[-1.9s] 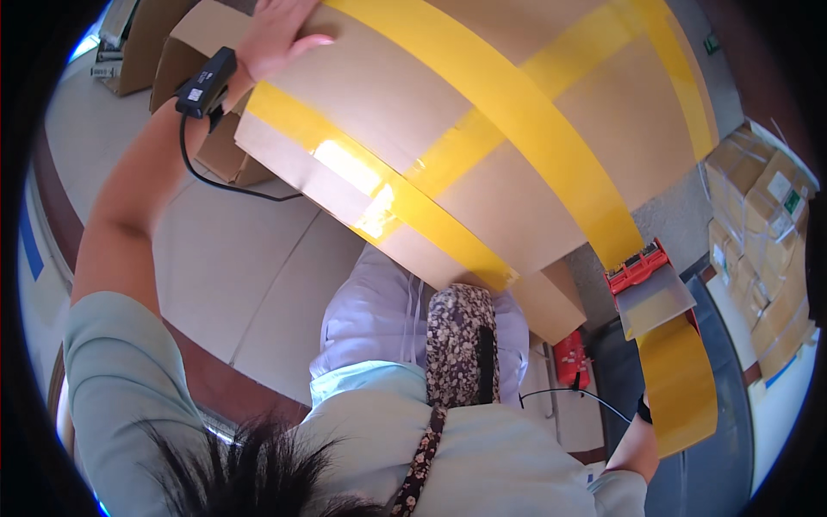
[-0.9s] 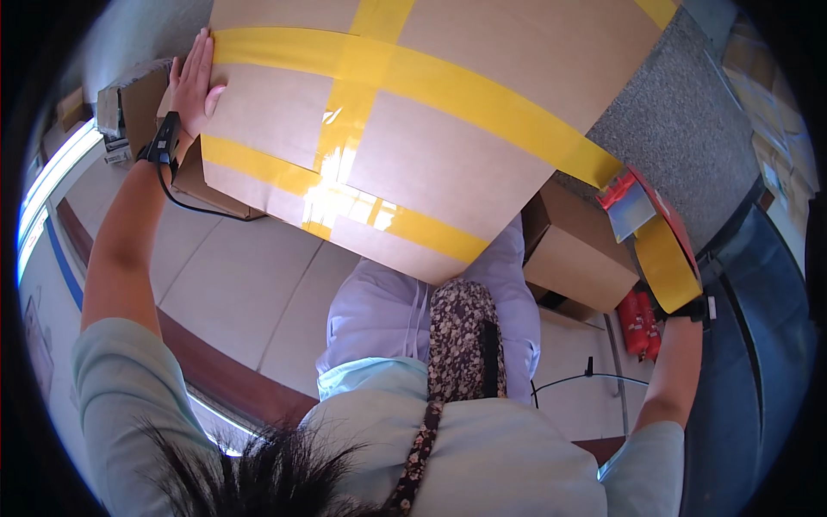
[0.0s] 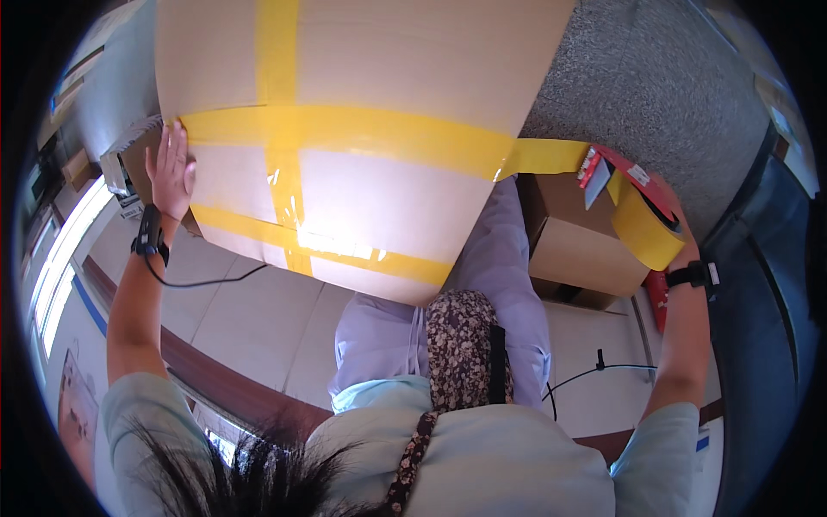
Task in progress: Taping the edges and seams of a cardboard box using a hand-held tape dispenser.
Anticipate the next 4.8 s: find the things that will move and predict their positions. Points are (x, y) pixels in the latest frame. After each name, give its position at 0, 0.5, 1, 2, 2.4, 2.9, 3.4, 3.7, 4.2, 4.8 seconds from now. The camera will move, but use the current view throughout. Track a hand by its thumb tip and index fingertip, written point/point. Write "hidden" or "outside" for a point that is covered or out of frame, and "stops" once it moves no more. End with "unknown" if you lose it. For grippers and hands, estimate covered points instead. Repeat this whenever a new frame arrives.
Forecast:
red tape dispenser with yellow tape roll: (629, 200) (554, 159) (517, 154) (554, 131) (643, 134) (198, 72) (227, 40) stops
left hand: (191, 161)/(183, 128) (426, 224)/(455, 167) (418, 215)/(410, 183) (422, 216)/(409, 197) (428, 216)/(421, 196) (446, 197)/(462, 178) (476, 193)/(489, 165) (494, 193)/(497, 160) (478, 184)/(481, 156) (461, 188)/(463, 162)
right hand: (643, 199)/(642, 180) (568, 144)/(558, 135) (521, 133)/(516, 123) (573, 163)/(572, 153) (601, 175)/(603, 163) (338, 69)/(333, 40) (329, 17)/(324, 5) (577, 93)/(582, 80) (511, 114)/(494, 88) (482, 98)/(471, 136)

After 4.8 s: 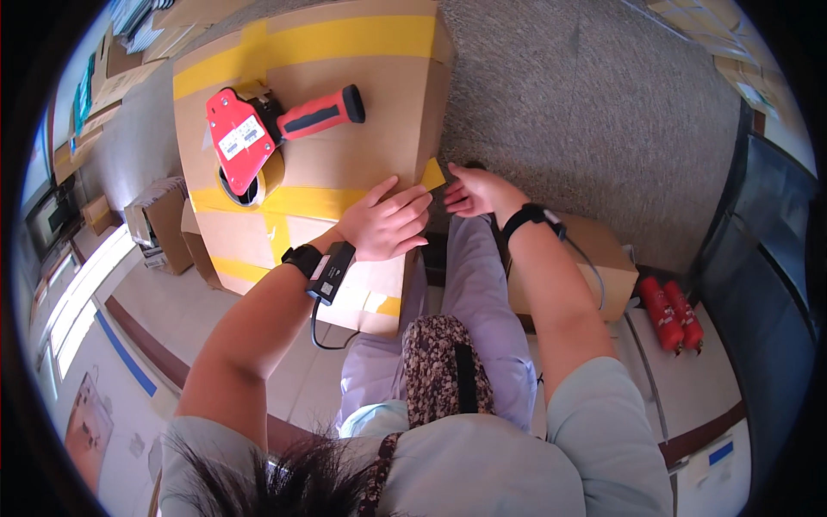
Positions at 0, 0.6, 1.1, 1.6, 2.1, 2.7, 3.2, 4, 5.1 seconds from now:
left hand: (422, 239)/(420, 219) (418, 244)/(421, 225) (416, 247)/(417, 229) (415, 243)/(422, 223) (397, 247)/(400, 237) (422, 241)/(422, 233) (414, 241)/(418, 231) (407, 242)/(411, 235) (408, 242)/(411, 234)
right hand: (448, 164)/(445, 197) (443, 182)/(440, 177) (479, 187)/(478, 188) (424, 176)/(418, 172) (417, 165)/(394, 177) (446, 160)/(440, 159) (438, 161)/(439, 154) (433, 156)/(434, 157) (439, 161)/(443, 159)

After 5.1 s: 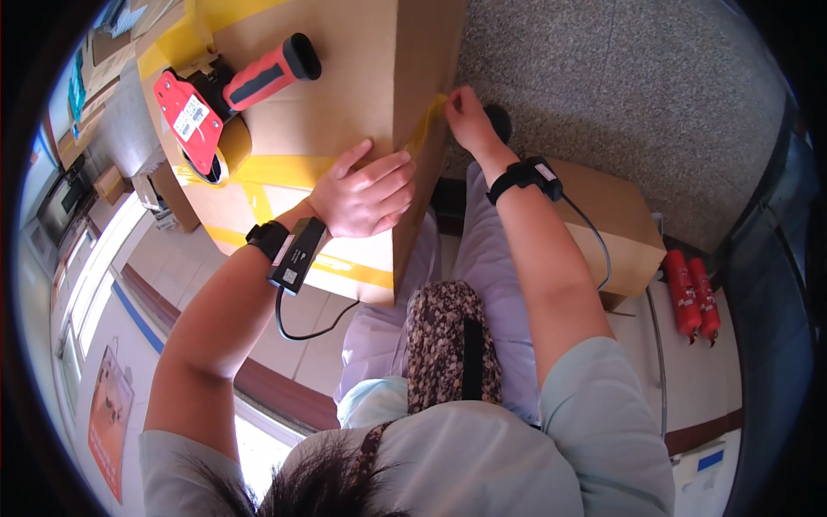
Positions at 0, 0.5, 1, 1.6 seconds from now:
right hand: (444, 103)/(450, 101) (441, 102)/(445, 99) (467, 112)/(471, 110) (510, 123)/(514, 120)

